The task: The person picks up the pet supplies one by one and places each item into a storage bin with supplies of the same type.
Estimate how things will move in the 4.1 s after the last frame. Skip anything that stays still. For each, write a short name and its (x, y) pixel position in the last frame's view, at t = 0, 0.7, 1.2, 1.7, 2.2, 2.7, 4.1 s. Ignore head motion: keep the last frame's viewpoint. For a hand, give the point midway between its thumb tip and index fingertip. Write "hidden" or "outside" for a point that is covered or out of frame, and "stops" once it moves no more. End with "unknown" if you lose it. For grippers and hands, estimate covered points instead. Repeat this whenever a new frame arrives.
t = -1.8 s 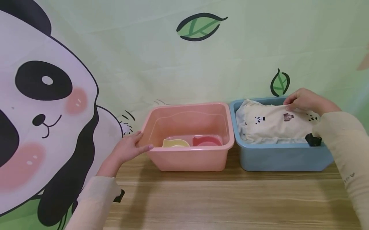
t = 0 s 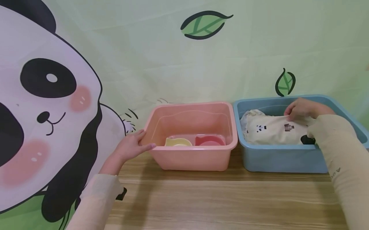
right hand: (275, 119) (274, 122) (270, 119) (271, 117) (272, 114) (272, 109) (282, 108)

